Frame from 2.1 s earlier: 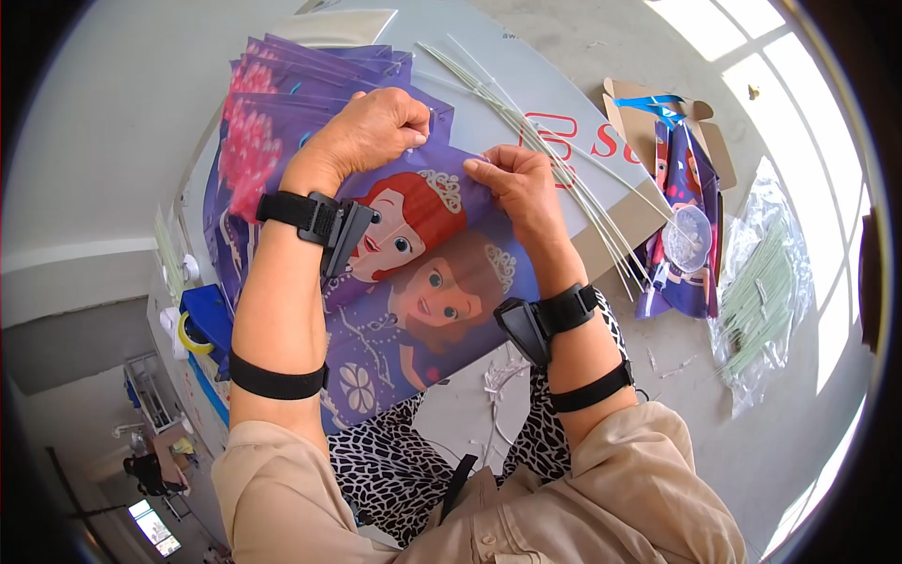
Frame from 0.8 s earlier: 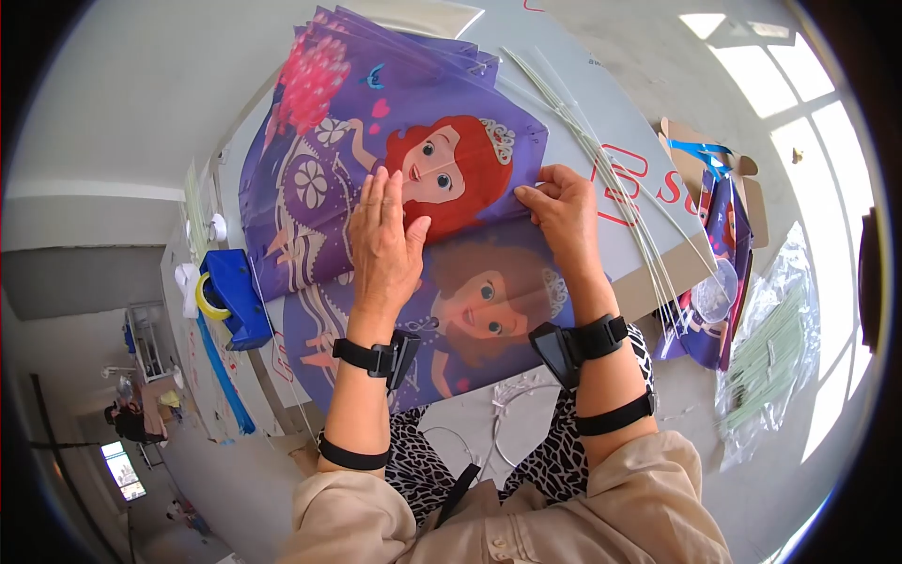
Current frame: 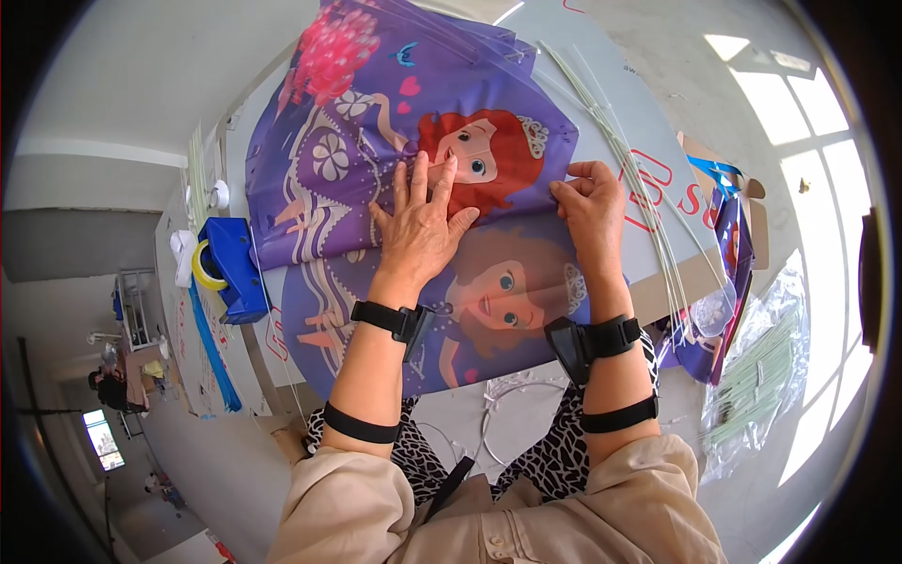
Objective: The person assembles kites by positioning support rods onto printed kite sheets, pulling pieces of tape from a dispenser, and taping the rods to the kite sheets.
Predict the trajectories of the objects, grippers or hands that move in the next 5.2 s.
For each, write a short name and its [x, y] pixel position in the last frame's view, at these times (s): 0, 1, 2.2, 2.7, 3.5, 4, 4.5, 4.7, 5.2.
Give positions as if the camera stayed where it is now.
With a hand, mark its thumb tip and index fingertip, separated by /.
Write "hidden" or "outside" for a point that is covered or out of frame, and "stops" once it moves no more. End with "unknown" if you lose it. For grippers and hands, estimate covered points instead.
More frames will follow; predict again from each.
right hand: [555, 184]/[568, 175] [502, 345]/[498, 326] [476, 262]/[491, 237] [460, 318]/[458, 271] [363, 314]/[342, 281] [432, 336]/[427, 285] [426, 338]/[432, 280] [435, 324]/[427, 275] [484, 291]/[484, 236]

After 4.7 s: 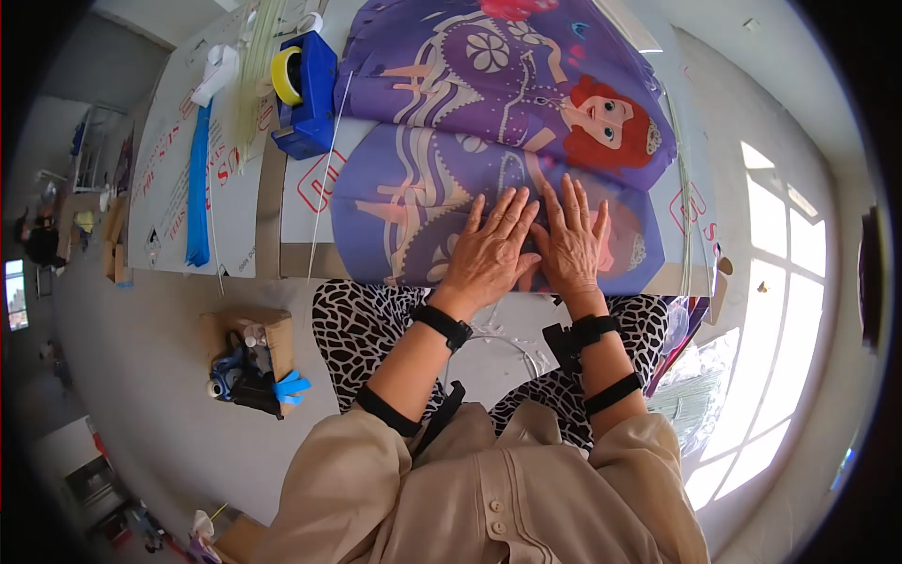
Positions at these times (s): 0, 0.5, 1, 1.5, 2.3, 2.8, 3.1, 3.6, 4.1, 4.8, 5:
thin pale support rod: hidden hidden hidden hidden [688, 206] [526, 219] [521, 224] [533, 225] [541, 225] stops
left hand: [535, 259]/[534, 205] [375, 212]/[335, 182] [513, 266]/[512, 222] [421, 238]/[372, 193] [416, 239]/[371, 193] [424, 219]/[435, 197] [442, 212]/[454, 204] [541, 230]/[547, 228] [541, 228]/[546, 225] [543, 227]/[547, 224] [535, 227]/[542, 223]
right hand: [530, 227]/[551, 184] [581, 218]/[599, 179] [540, 270]/[556, 230] [645, 244]/[658, 238] [684, 244]/[688, 250] [611, 257]/[614, 257] [611, 251]/[613, 251] [587, 246]/[587, 237] [586, 243]/[591, 236] [597, 247]/[598, 233] [596, 248]/[599, 236]

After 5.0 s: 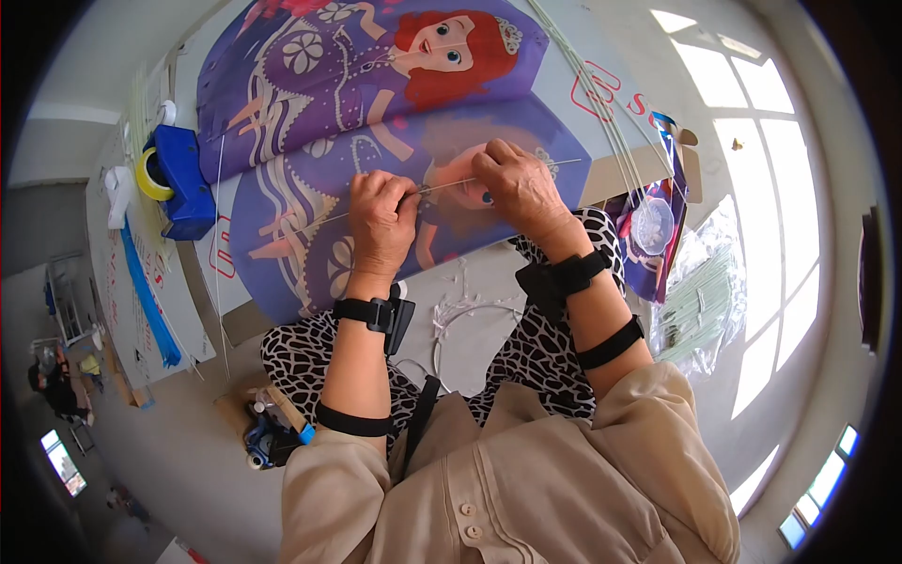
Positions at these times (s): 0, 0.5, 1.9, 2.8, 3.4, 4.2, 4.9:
long strip of clear tape: hidden hidden hidden [214, 296] [205, 287] [287, 415] [243, 361]
left hand: [411, 195]/[412, 189] [408, 193]/[409, 189] [390, 199]/[387, 189] [260, 367]/[265, 372] [161, 211]/[163, 213] [335, 471]/[339, 472] [319, 486]/[316, 492]
right hand: [491, 184]/[486, 170] [444, 190]/[442, 179] [434, 188]/[434, 182] [249, 351]/[264, 359] [234, 340]/[245, 352] [234, 339]/[244, 349] [205, 222]/[218, 222]

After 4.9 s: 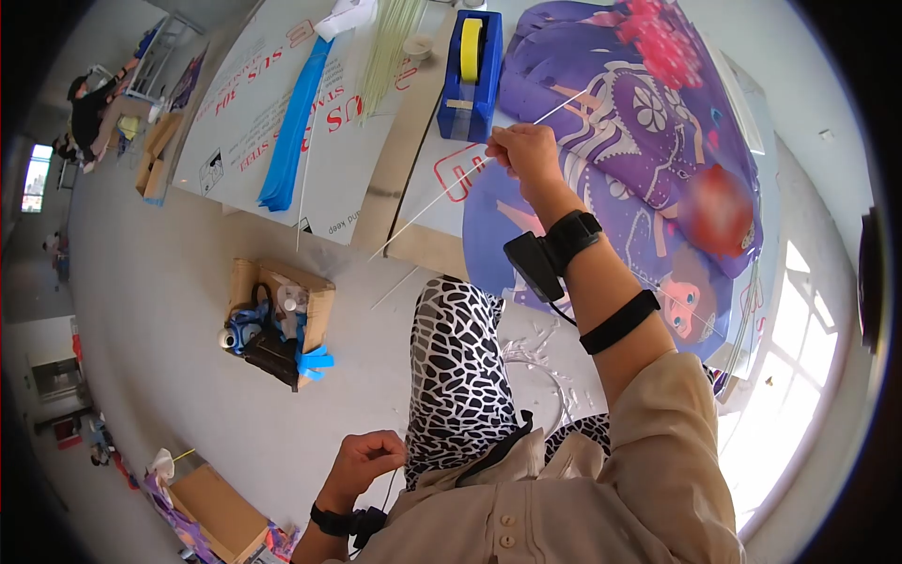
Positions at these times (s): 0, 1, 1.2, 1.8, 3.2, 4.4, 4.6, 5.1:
long strip of clear tape: [440, 296] [433, 282] [424, 284] [638, 373] [637, 279] [618, 269] [621, 271] [647, 280]
left hand: [404, 459]/[396, 463] [393, 448]/[392, 447] [369, 443]/[369, 440] [435, 387]/[439, 378] [529, 205]/[525, 205] [511, 204]/[498, 196] [493, 202]/[486, 193] [668, 345]/[688, 299]
right hand: [488, 137]/[495, 149] [455, 122]/[458, 129] [463, 129]/[469, 131] [736, 386]/[736, 387] [721, 334]/[721, 346] stops

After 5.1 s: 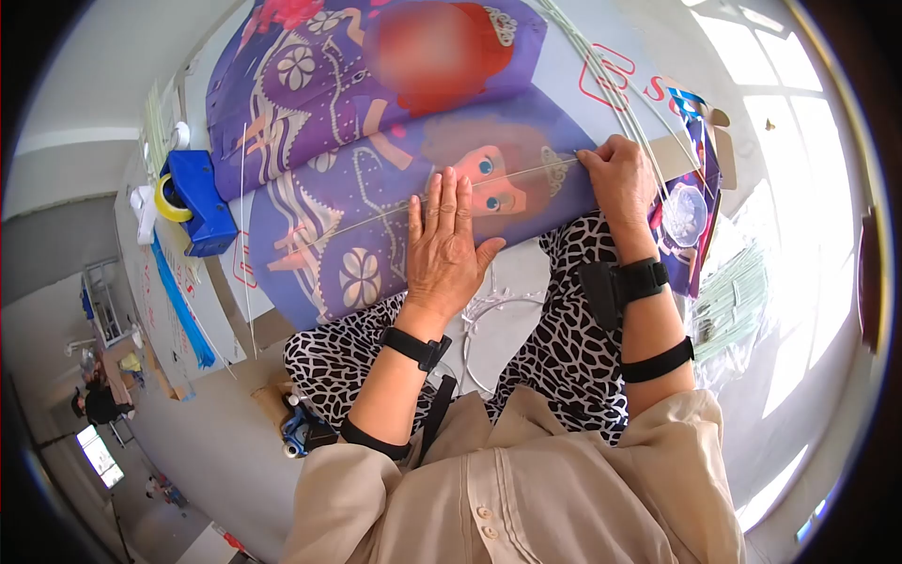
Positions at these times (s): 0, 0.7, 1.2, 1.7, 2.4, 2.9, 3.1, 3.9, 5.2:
purple princess kite sheet: [402, 209] [402, 209] [409, 193] [410, 195] [394, 211] [395, 206] [390, 206] [400, 217] [363, 127]
thin pale support rod: [434, 195] [473, 182] [505, 172] [503, 172] [424, 197] [414, 198] [414, 198] [409, 219] hidden
long strip of clear tape: [416, 200] hidden hidden hidden [406, 201] [397, 203] [397, 203] [390, 224] hidden
left hand: [500, 238]/[464, 177] [590, 141]/[604, 132] [592, 144]/[595, 137] [590, 145]/[593, 142] [581, 141]/[578, 141] [415, 258]/[382, 223] [396, 252]/[350, 217] [466, 341]/[420, 292] [325, 8]/[334, 2]
right hand: [584, 156]/[601, 166] [597, 160]/[598, 158] [604, 157]/[613, 159] [605, 162]/[601, 154] [589, 139]/[588, 161] [538, 229]/[568, 231] [524, 232]/[555, 239] [521, 242]/[508, 243] [516, 80]/[524, 81]

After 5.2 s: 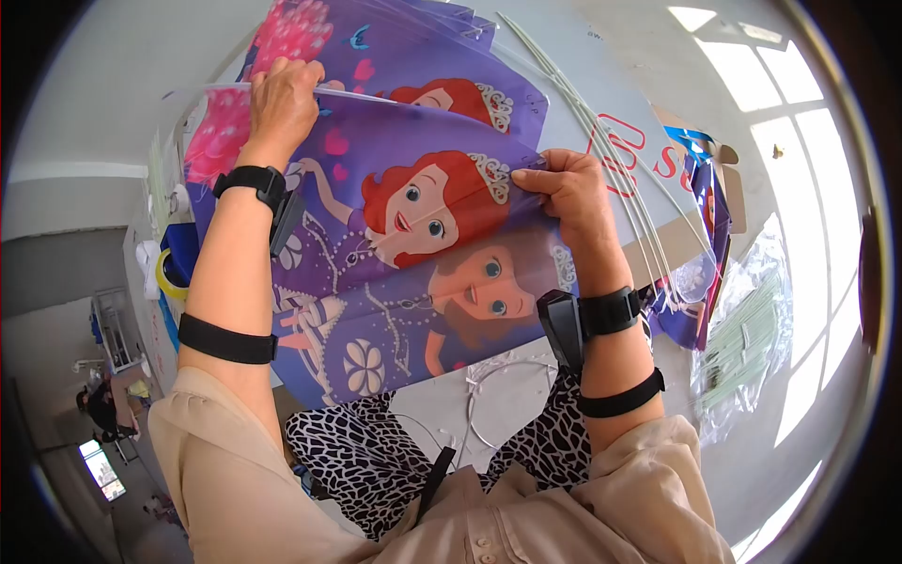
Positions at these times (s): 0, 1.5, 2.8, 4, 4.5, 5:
purple princess kite sheet: [359, 204] [339, 210] [375, 191] [394, 197] stops
small piece of clear tape: hidden [193, 332] [543, 155] [538, 159] [539, 158] [546, 163]
left hand: [307, 85]/[317, 77] [189, 336]/[185, 345] [540, 154]/[534, 151] [539, 159]/[528, 153] [536, 155]/[540, 144] [542, 158]/[548, 151]
right hand: [512, 177]/[521, 177] [524, 158]/[527, 159] [529, 177]/[525, 167] [539, 166]/[541, 177] [542, 165]/[551, 171] [549, 170]/[553, 167]

